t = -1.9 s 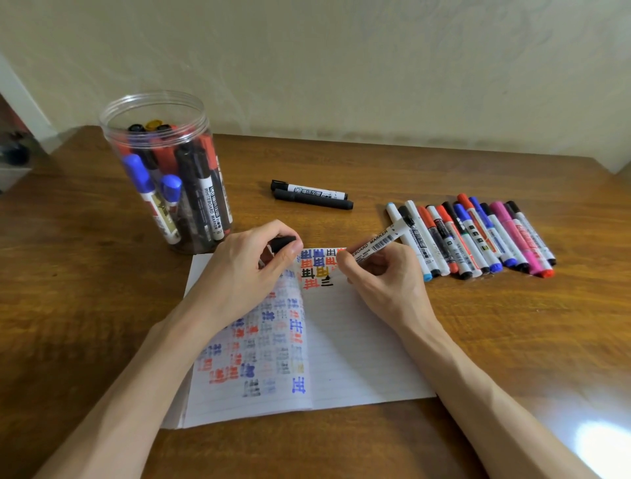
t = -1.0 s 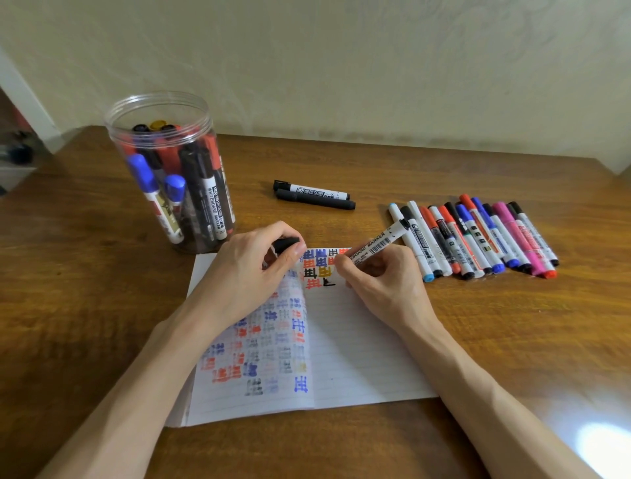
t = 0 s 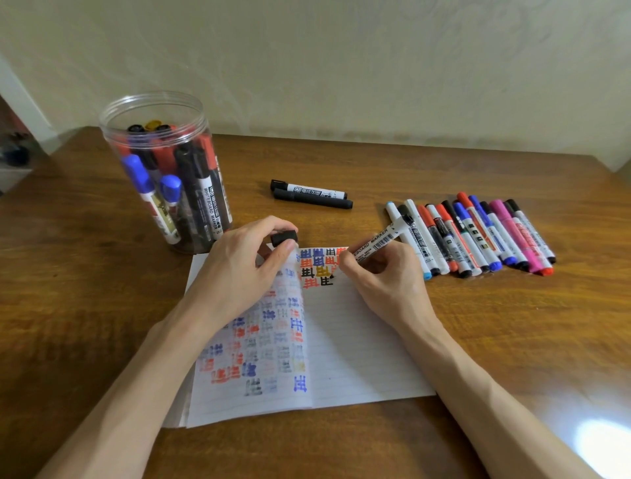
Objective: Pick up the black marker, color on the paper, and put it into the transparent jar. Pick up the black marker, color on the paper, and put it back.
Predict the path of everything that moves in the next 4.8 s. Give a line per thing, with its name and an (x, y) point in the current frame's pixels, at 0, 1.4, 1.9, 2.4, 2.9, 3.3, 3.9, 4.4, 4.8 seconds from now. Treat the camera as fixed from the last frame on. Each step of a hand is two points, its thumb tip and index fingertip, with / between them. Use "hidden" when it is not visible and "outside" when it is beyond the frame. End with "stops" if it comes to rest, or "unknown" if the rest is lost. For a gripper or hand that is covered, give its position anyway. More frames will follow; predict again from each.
white marker with black cap: (378, 242) (344, 238) (337, 245) (275, 184) (80, 14) (129, 119) hidden hidden hidden
left hand: (293, 241)/(296, 224) (303, 245)/(305, 233) (298, 242)/(304, 231) (264, 147)/(266, 133) outside (123, 86)/(109, 43) (181, 154)/(137, 119) (200, 176)/(150, 139) (213, 160)/(155, 111)
right hand: (343, 254)/(345, 268) (358, 232)/(348, 236) (348, 249)/(343, 246) (324, 263)/(326, 229) (275, 302)/(263, 284) (275, 303)/(265, 286) (277, 304)/(267, 288) (278, 305)/(267, 289) (281, 297)/(272, 280)

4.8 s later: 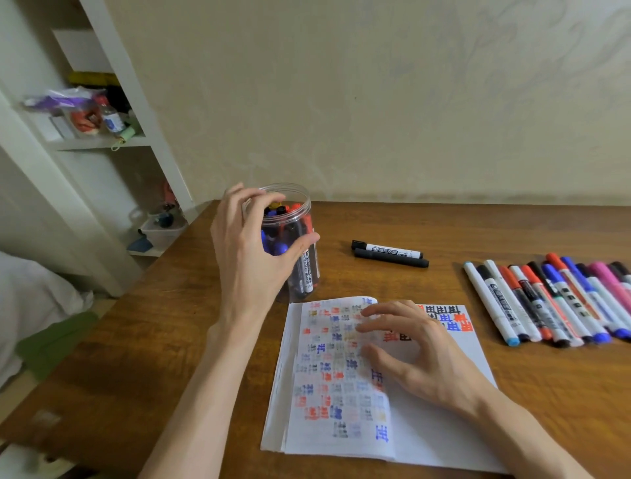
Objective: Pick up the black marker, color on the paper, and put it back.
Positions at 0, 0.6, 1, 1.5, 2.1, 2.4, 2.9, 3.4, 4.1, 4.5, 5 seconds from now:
all-black marker: (390, 258) (390, 258) (395, 264) (445, 290) (461, 299) (452, 305) (459, 302) (456, 304) stops
left hand: (315, 234)/(278, 202) (383, 268)/(377, 244) (373, 267)/(373, 251) (417, 310)/(422, 301) (379, 296)/(382, 296) (382, 295)/(382, 290) stops
right hand: (365, 348)/(356, 332) (428, 300)/(422, 291) (434, 297)/(431, 286) (434, 282)/(428, 303) (434, 302)/(434, 310) (425, 310)/(426, 315) (431, 308)/(430, 314) (430, 311)/(431, 317) (428, 312)/(433, 318) (425, 309)/(427, 314) (422, 313)/(425, 315)

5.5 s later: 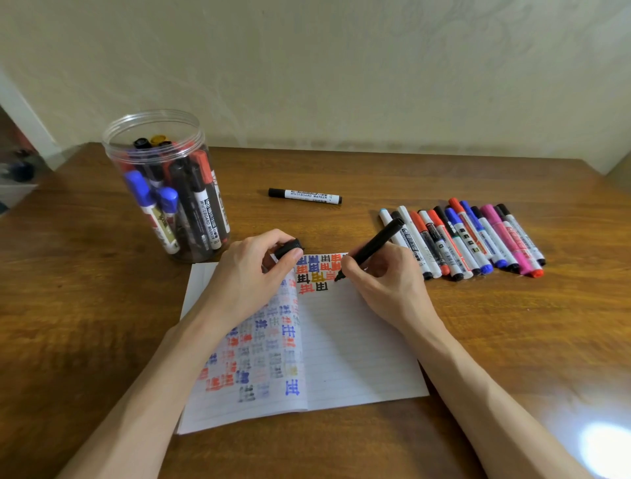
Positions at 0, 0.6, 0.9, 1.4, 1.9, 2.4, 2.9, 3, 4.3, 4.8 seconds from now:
all-black marker: (370, 249) (371, 249) (376, 239) (341, 251) (336, 256) (339, 255) (426, 227) (435, 233) (434, 239) (434, 239)
white marker with black cap: (305, 197) (305, 197) (305, 197) (305, 197) (305, 197) (305, 197) (305, 197) (305, 197) (332, 244) (351, 246)
left hand: (299, 248)/(299, 243) (307, 258)/(307, 241) (312, 268)/(311, 250) (309, 263)/(313, 246) (308, 261)/(310, 249) (311, 257)/(316, 233) (324, 256)/(325, 230) (330, 241)/(327, 217) (327, 266)/(327, 239) (316, 263)/(319, 262)
right hand: (345, 257)/(346, 264) (343, 262)/(347, 265) (351, 243)/(349, 244) (348, 242)/(331, 244) (345, 262)/(341, 251) (344, 266)/(342, 254) (423, 225)/(433, 230) (429, 227)/(442, 231) (349, 230)/(345, 252) (339, 237)/(335, 268)

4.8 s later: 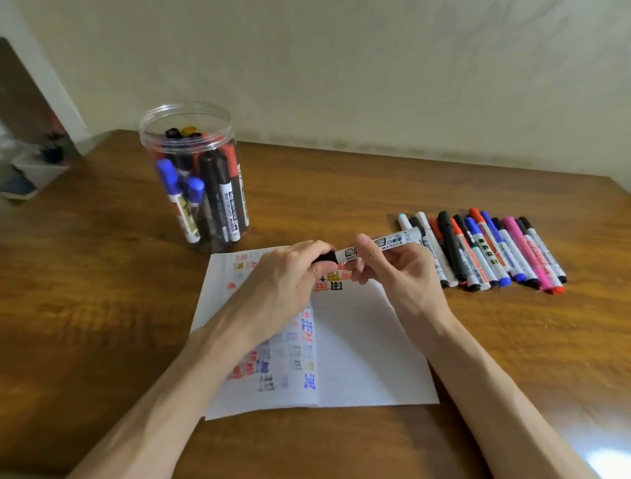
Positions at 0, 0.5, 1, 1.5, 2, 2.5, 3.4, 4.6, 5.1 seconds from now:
white marker with black cap: (369, 248) (397, 245) (376, 248) (381, 248) (374, 251) (373, 252) (378, 251) stops
left hand: (334, 262)/(336, 261) (322, 281)/(330, 274) (312, 280)/(318, 274) (309, 266)/(315, 246) (311, 263)/(309, 247) (312, 264)/(308, 247) (313, 263)/(309, 246) (313, 263)/(309, 248) (315, 258)/(314, 245)
right hand: (359, 238)/(352, 269) (387, 233)/(381, 254) (362, 232)/(362, 254) (360, 246)/(358, 272) (349, 251)/(352, 274) (349, 252)/(350, 274) (354, 248)/(352, 278) (352, 255)/(353, 275) (358, 255)/(361, 279)

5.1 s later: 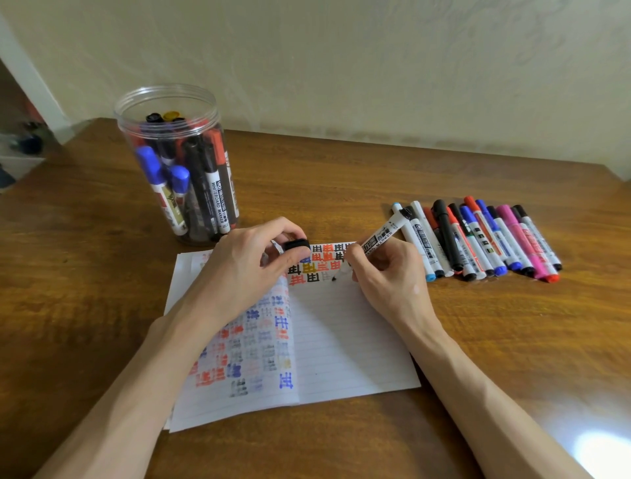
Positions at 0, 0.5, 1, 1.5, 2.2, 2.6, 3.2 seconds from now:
white marker with black cap: (374, 243) (389, 231) (360, 239) (348, 247) (342, 253) (345, 252) (454, 217)
left hand: (308, 250)/(307, 236) (312, 260)/(317, 234) (315, 263)/(323, 240) (304, 253)/(314, 235) (300, 253)/(314, 239) (303, 246)/(301, 206) (390, 220)/(389, 210)
right hand: (352, 245)/(355, 270) (372, 228)/(366, 236) (347, 239)/(343, 247) (363, 253)/(357, 250) (349, 259)/(346, 246) (347, 254)/(347, 242) (459, 212)/(461, 216)

